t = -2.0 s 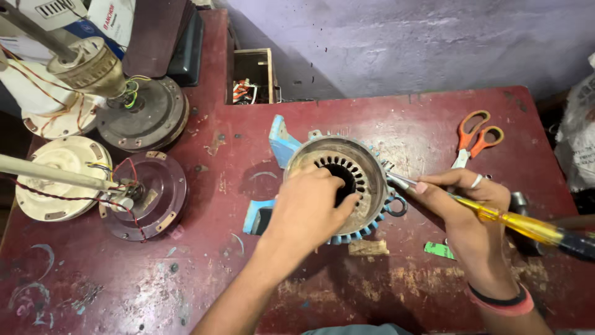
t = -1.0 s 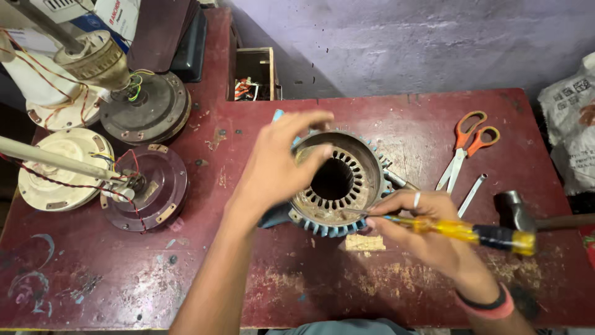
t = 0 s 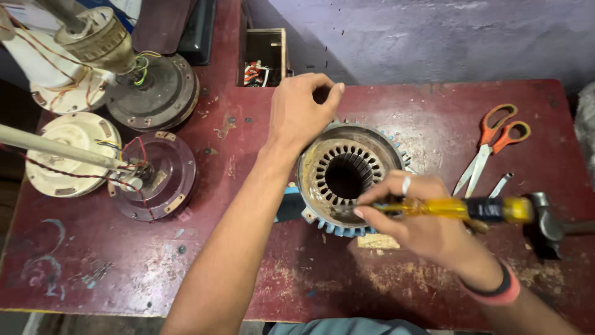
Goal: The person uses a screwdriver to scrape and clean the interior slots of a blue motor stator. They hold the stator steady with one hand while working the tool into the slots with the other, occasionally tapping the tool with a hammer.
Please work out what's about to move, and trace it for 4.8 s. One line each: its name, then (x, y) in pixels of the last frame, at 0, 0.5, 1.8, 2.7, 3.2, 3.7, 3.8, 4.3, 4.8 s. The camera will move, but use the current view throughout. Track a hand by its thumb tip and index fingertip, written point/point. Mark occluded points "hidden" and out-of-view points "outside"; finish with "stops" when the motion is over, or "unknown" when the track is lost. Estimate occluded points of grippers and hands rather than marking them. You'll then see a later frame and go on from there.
yellow-handled screwdriver with black tape: (437, 207) (355, 98) (329, 97) (420, 248) (416, 228) (418, 182) (414, 181) (413, 167) (407, 166)
left hand: (341, 88)/(333, 95) (330, 91)/(323, 94) (324, 97)/(318, 96) (313, 198)/(316, 162) (300, 184)/(310, 157) (296, 180)/(310, 156) stops
right hand: (360, 215)/(362, 205) (324, 155)/(322, 153) (322, 168)/(321, 153) (352, 221)/(347, 208) (349, 209)/(351, 198) (351, 194)/(350, 187) (352, 193)/(351, 188) (349, 188)/(350, 186) (349, 187)/(350, 185)

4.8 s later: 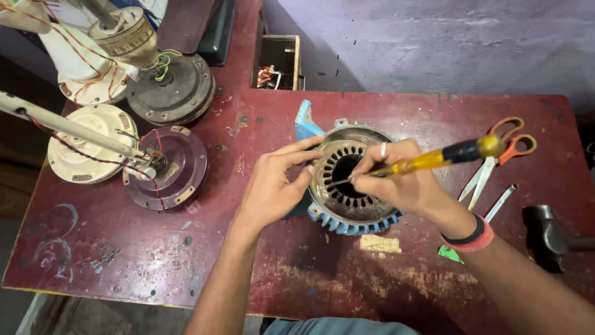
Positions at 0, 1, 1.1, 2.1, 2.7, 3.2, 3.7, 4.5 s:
yellow-handled screwdriver with black tape: (416, 164) (414, 164) (418, 162) (412, 161) (407, 156) (340, 103) (328, 99) (321, 101)
right hand: (359, 181)/(360, 179) (356, 182)/(359, 180) (357, 181)/(359, 180) (352, 181)/(356, 180) (349, 183)/(350, 181) (323, 165)/(327, 155) (320, 165)/(321, 155) (324, 167)/(322, 159)

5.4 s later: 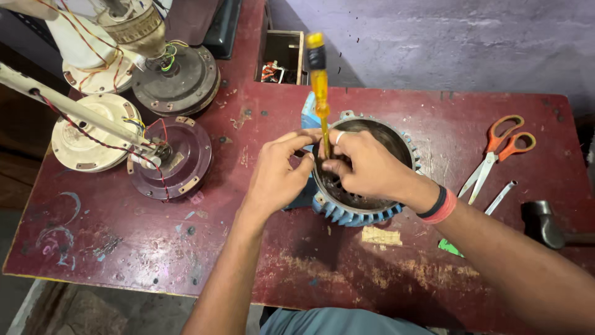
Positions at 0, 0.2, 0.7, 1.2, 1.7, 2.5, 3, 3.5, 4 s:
yellow-handled screwdriver with black tape: (321, 100) (323, 100) (315, 109) (419, 92) (431, 193) (426, 220) (407, 226) (406, 233) (407, 232)
right hand: (330, 169)/(329, 156) (329, 170)/(327, 159) (330, 175)/(329, 161) (356, 162)/(356, 159) (362, 189)/(361, 182) (356, 199)/(365, 192) (344, 198)/(354, 189) stops

